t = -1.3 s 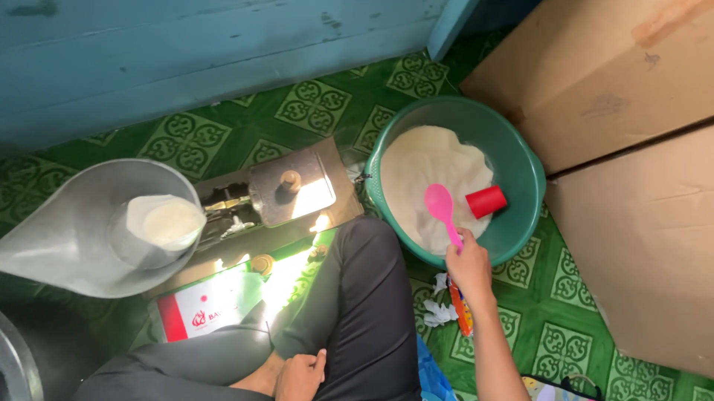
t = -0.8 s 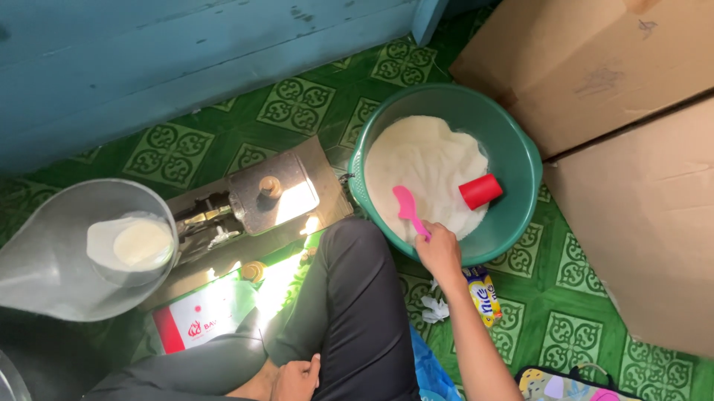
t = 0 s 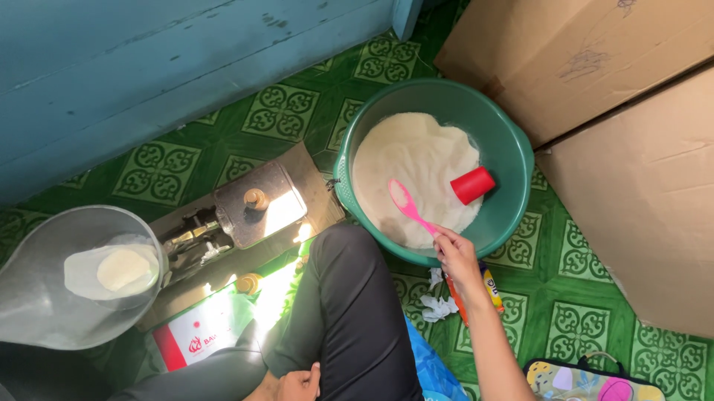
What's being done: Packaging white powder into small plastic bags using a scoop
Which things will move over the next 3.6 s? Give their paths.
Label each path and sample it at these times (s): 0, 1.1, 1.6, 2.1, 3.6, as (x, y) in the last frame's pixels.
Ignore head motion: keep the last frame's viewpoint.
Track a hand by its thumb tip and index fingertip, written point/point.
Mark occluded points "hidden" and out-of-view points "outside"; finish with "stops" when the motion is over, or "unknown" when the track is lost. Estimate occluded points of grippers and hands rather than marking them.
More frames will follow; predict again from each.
pink plastic spoon: (411, 208) (417, 211) (376, 212) (212, 264) outside
left hand: (317, 364)/(315, 395) (318, 364)/(305, 388) (319, 361)/(304, 385) (309, 368)/outside (312, 367)/(296, 395)
right hand: (436, 237)/(427, 224) (436, 238)/(436, 222) (406, 238)/(404, 223) (250, 279)/(251, 261) outside/(34, 324)

